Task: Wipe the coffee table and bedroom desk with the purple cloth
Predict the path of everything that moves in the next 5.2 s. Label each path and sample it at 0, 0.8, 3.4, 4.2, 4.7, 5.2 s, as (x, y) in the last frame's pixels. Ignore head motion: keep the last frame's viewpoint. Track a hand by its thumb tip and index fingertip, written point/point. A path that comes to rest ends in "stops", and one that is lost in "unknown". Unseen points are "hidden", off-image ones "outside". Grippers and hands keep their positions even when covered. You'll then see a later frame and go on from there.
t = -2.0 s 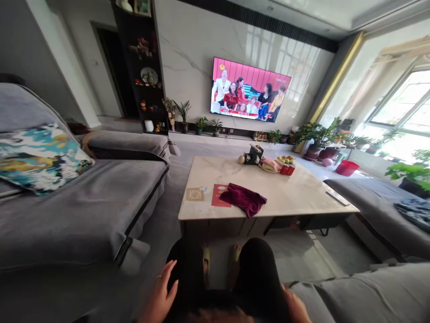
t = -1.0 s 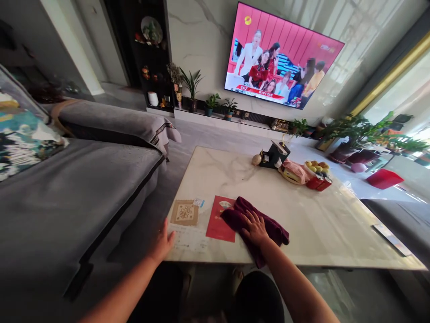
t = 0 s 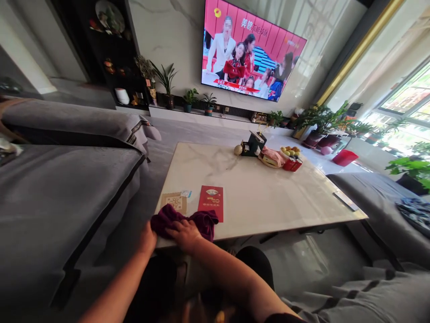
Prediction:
purple cloth: (184, 223) (200, 218) (213, 216) (202, 172) (161, 227) (210, 227)
right hand: (174, 239)/(167, 228) (190, 229)/(189, 223) (232, 223)/(226, 220) (199, 177)/(197, 177) (147, 241)/(147, 236) (224, 234)/(215, 232)

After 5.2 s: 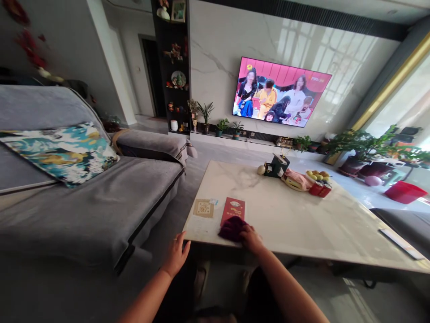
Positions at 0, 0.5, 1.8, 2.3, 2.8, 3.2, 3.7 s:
purple cloth: (233, 230) (273, 231) hidden (290, 241) (234, 267) (224, 274) (235, 274)
left hand: (189, 242)/(187, 233) (191, 242)/(190, 237) (190, 241)/(190, 239) (196, 247)/(196, 242) (221, 259)/(226, 252) (206, 257)/(212, 246) (207, 275)/(217, 251)
right hand: (244, 240)/(237, 236) (269, 241)/(266, 236) unknown

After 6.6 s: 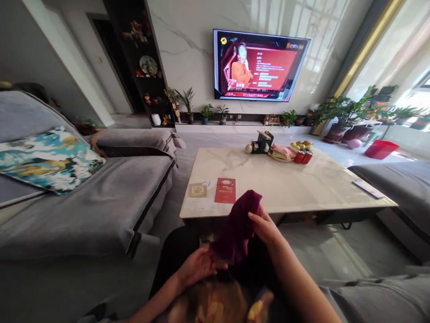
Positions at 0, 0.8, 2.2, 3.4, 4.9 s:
purple cloth: (237, 229) (243, 232) (219, 206) (220, 202) (218, 200)
left hand: (211, 249)/(224, 247) (223, 234)/(228, 237) (185, 185)/(187, 178) (194, 199)/(196, 199) (190, 200)/(186, 202)
right hand: (249, 212)/(249, 201) (252, 209)/(252, 194) (257, 192)/(255, 189) (248, 198)/(249, 200) (210, 206)/(206, 201)

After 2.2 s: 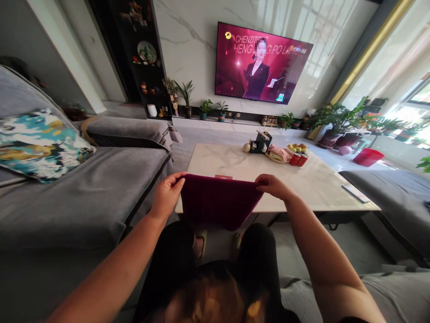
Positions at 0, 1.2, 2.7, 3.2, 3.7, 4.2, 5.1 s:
purple cloth: (219, 202) (217, 199) (215, 196) (233, 183) (265, 194) (245, 184) (201, 199)
left hand: (186, 179)/(187, 173) (191, 194)/(193, 195) (186, 195)/(181, 197) (186, 195)/(181, 196) (185, 196)/(180, 196) (184, 198)/(179, 198) (174, 193)/(169, 191)
right hand: (257, 190)/(255, 187) (245, 196)/(246, 197) (206, 202)/(202, 197) (228, 175)/(226, 172) (262, 186)/(265, 183) (238, 173)/(241, 175) (185, 211)/(183, 205)

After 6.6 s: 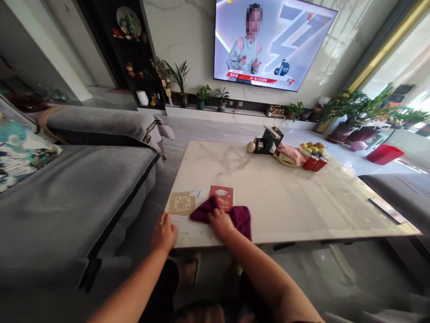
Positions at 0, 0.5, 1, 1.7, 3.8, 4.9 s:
purple cloth: (223, 217) (279, 219) (211, 233) (225, 226) (283, 207) (194, 206)
right hand: (215, 220)/(211, 215) (262, 205)/(263, 204) (195, 245)/(192, 239) (212, 232)/(206, 229) (283, 194)/(283, 193) (191, 221)/(185, 211)

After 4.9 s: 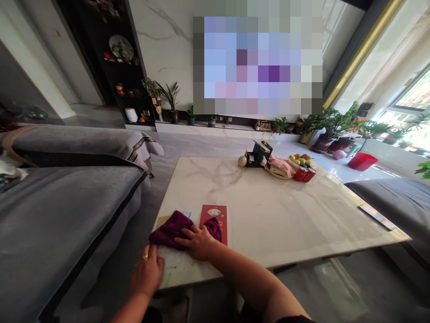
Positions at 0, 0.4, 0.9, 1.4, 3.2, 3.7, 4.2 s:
purple cloth: (184, 231) (183, 230) (197, 183) (285, 202) (201, 244) (162, 252) outside
right hand: (181, 252)/(174, 239) (182, 249)/(169, 249) (197, 186)/(194, 185) (284, 201)/(281, 199) (185, 276)/(182, 252) (145, 275)/(136, 258) unknown

